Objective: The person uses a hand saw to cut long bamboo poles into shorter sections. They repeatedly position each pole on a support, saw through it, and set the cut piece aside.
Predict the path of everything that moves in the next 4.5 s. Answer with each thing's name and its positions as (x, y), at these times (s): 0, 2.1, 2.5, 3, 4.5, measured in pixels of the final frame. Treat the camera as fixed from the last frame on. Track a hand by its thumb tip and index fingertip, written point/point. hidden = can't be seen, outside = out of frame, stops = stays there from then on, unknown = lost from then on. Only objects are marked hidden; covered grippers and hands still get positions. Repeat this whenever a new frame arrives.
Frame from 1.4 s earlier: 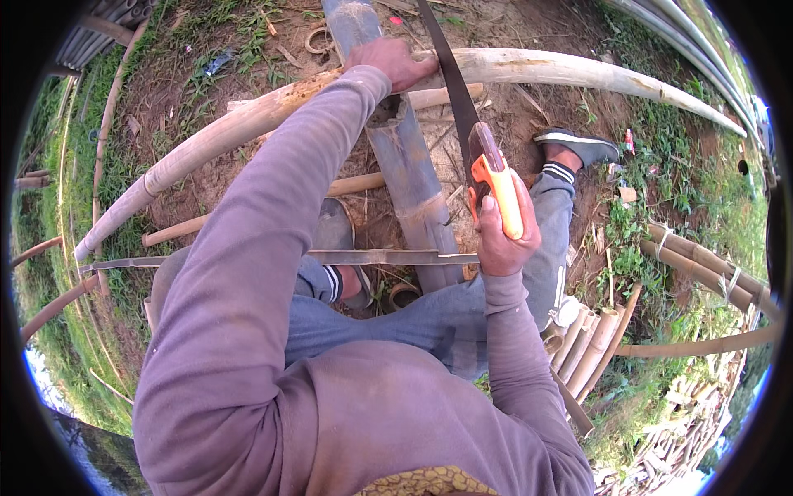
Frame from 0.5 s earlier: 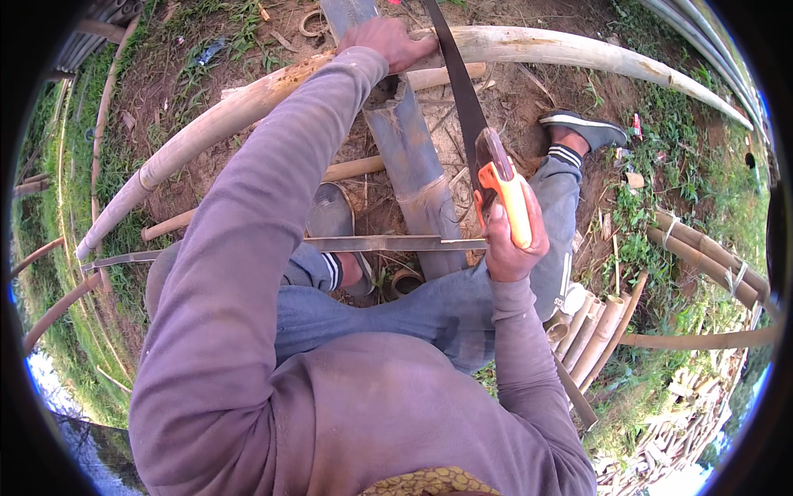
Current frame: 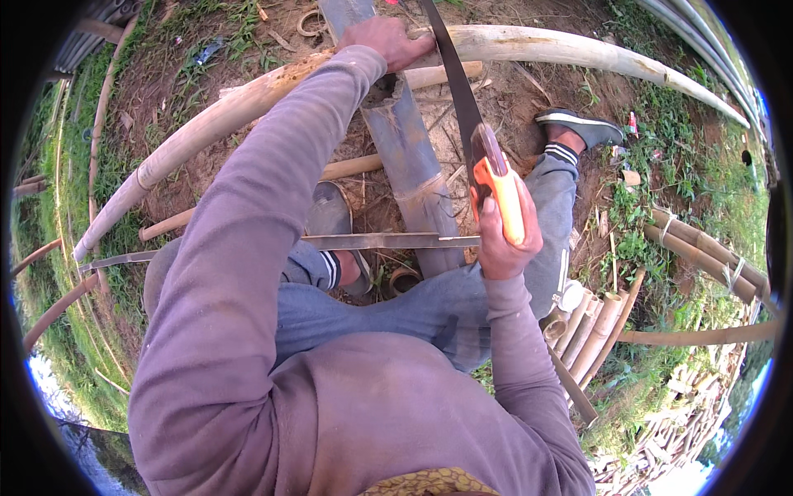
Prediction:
hand saw with orange handle: (477, 134) (455, 152) (429, 27) (428, 19) (429, 12)
long pale bamboo pole: (396, 48) (353, 37) (356, 31) (352, 33) (366, 30)
left hand: (433, 43)/(398, 38) (315, 69)/(313, 36) (319, 62)/(316, 31) (320, 62)/(315, 28) (326, 56)/(319, 28)
right hand: (483, 194)/(507, 167) (458, 214)/(484, 182) (449, 85)/(469, 68) (447, 55)/(466, 44) (448, 62)/(457, 73)

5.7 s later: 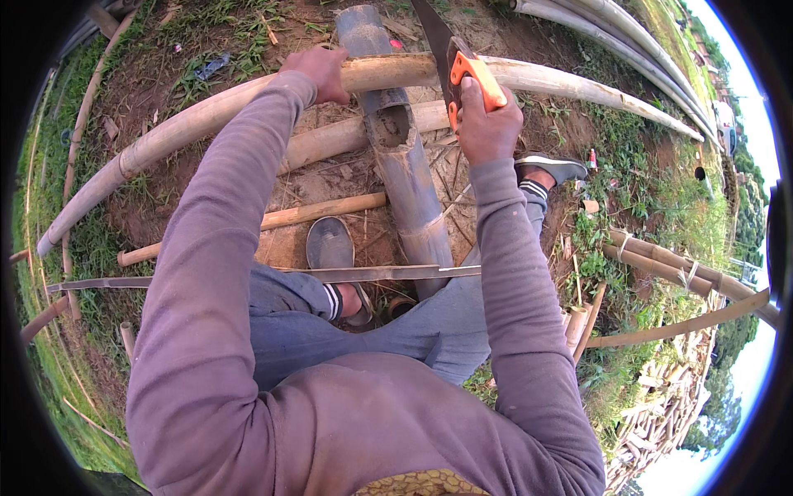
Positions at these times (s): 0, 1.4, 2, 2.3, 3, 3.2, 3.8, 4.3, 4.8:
hand saw with orange handle: (454, 62) (460, 130) (452, 70) (466, 186) (465, 144) (451, 83) (471, 181) (472, 168) (460, 124)
right hand: (461, 96)/(469, 104) (470, 186)/(473, 186) (459, 102)/(469, 104) (476, 266)/(481, 258) (474, 207)/(484, 205) (464, 122)/(472, 124) (494, 262)/(508, 232) (493, 241)/(505, 216) (481, 174)/(490, 152)

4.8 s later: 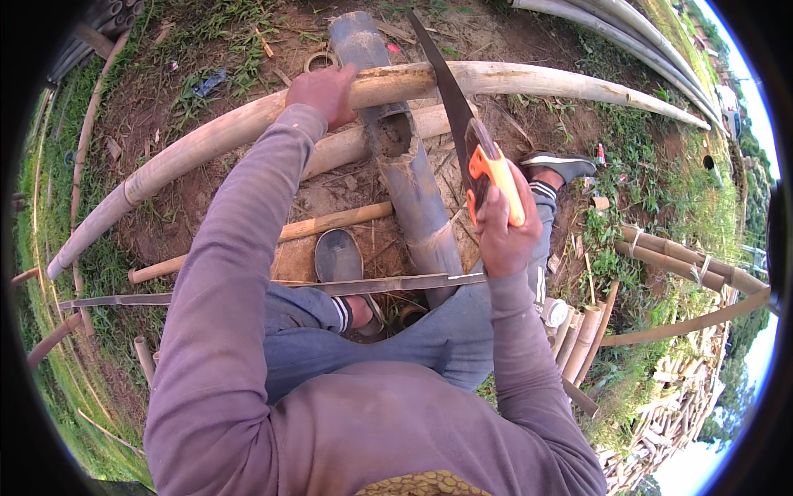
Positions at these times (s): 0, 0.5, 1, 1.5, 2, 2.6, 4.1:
hand saw with orange handle: (468, 134) (457, 91) (453, 65) (456, 66) (456, 73) (459, 83) (461, 90)
right hand: (491, 185)/(500, 161) (481, 132)/(489, 115) (468, 76)/(472, 68) (474, 80)/(477, 73) (477, 93)/(481, 84) (478, 98)/(481, 89) (480, 122)/(481, 130)

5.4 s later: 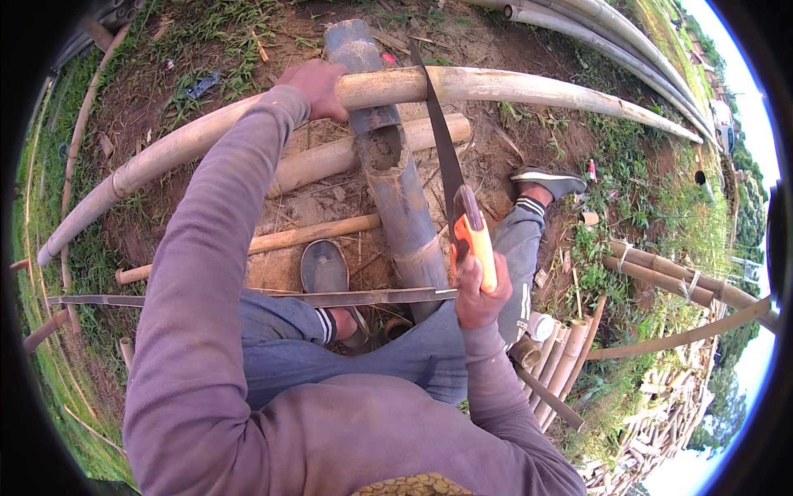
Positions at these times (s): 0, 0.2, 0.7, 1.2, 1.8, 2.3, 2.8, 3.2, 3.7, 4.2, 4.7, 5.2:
hand saw with orange handle: (457, 188) (458, 190) (461, 208) (462, 223) (456, 180) (459, 214) (459, 228) (451, 162) (448, 125) (443, 101) (444, 86) (448, 86)
right hand: (468, 256)/(471, 253) (470, 250)/(470, 250) (472, 282)/(472, 275) (466, 294)/(471, 287) (464, 244)/(467, 242) (466, 276)/(469, 275) (468, 288)/(469, 282) (462, 226)/(466, 224) (460, 177)/(463, 180) (452, 135)/(456, 144) (445, 124)/(452, 132) (449, 123)/(456, 132)

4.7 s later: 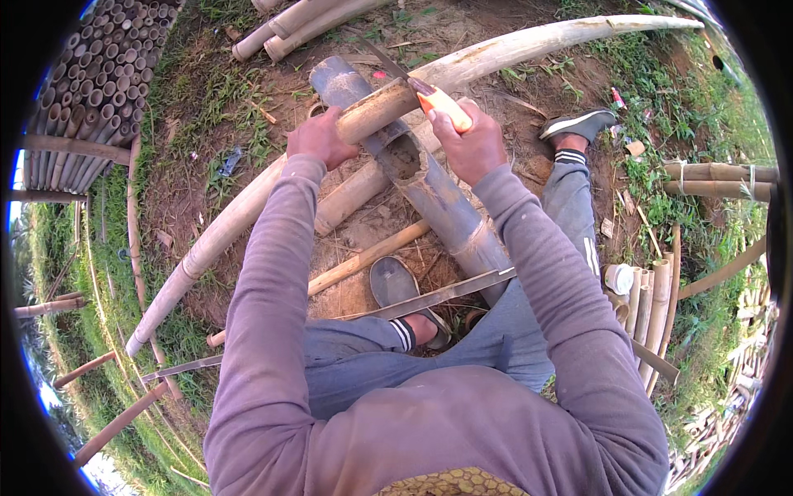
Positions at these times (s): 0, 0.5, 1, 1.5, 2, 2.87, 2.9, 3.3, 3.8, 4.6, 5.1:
hand saw with orange handle: (415, 84) (417, 83) (413, 87) (420, 92) (429, 100) (488, 193) (487, 193) (463, 152) (442, 129) (424, 109) (424, 112)
long pale bamboo pole: (374, 112) (367, 106) (356, 107) (365, 109) (372, 105) (366, 115) (367, 116) (368, 106) (369, 103) (374, 113) (383, 116)
left hand: (352, 152)/(336, 113) (346, 149)/(344, 116) (336, 141)/(337, 111) (345, 147)/(326, 116) (350, 142)/(333, 114) (343, 148)/(326, 124) (344, 150)/(327, 125) (343, 150)/(326, 123) (337, 143)/(324, 118) (346, 151)/(328, 126) (357, 153)/(340, 124)
right hand: (433, 117)/(445, 121) (433, 115)/(446, 120) (431, 128)/(443, 128) (433, 138)/(445, 123) (456, 148)/(468, 144) (502, 237)/(512, 226) (509, 250)/(519, 240) (490, 211)/(499, 200) (469, 178)/(477, 171) (453, 158)/(457, 155) (452, 159)/(459, 160)

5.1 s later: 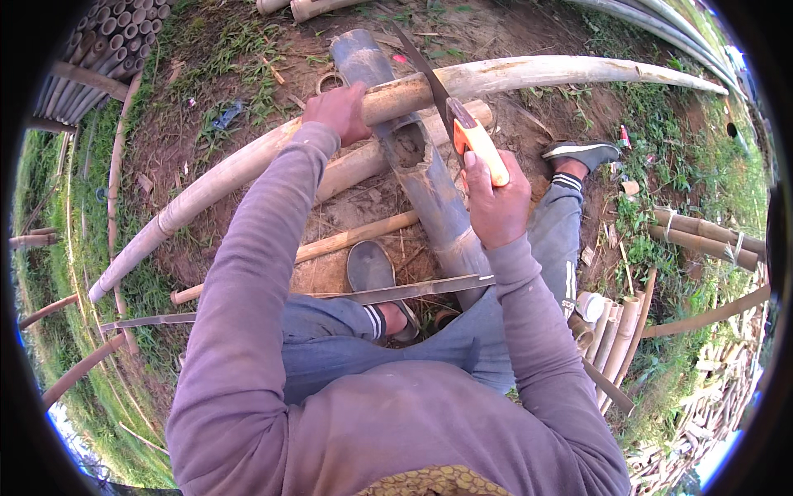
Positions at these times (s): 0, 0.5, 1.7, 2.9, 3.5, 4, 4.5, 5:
hand saw with orange handle: (450, 107) (435, 76) (487, 175) (484, 263) (484, 263) (484, 263) (486, 186) (487, 176)
long pale bamboo pole: (394, 99) (398, 100) (566, 52) (566, 52) (566, 52) (566, 52) (566, 52) (577, 56)
short cut bamboo section: hidden hidden (240, 164) (230, 209) (267, 452) (332, 459) hidden hidden
left hand: (365, 130)/(355, 97) (366, 132)/(361, 98) (353, 129)/(345, 94) (163, 323)/(176, 286) outside (316, 456)/(325, 473) (186, 245)/(169, 226) (408, 97)/(411, 54)
right hand: (465, 159)/(471, 162) (446, 104)/(454, 112) (492, 232)/(503, 226) (694, 39)/(667, 27) (180, 374)/(184, 339) (300, 254)/(292, 216) (477, 234)/(484, 224) (487, 239)/(500, 221)

